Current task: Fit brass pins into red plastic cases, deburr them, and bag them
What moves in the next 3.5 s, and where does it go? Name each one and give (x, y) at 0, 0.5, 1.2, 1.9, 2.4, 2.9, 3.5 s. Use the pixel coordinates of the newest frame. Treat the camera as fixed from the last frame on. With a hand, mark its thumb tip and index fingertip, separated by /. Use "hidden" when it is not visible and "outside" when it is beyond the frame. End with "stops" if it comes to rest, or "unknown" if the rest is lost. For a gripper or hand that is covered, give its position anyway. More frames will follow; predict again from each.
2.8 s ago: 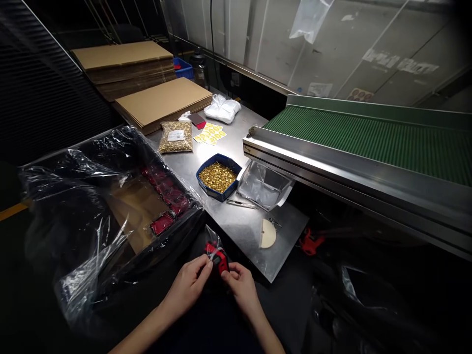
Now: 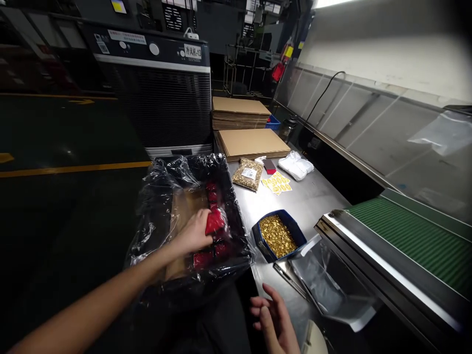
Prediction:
red plastic case in a clear bag: (215, 221) (204, 226) stops
small bunch of brass pins: hidden hidden hidden hidden (307, 325) outside outside
left hand: (212, 238)/(214, 217) (206, 228)/(205, 224) (232, 232)/(234, 228) (257, 308)/(259, 307) (301, 325)/(313, 318) outside outside

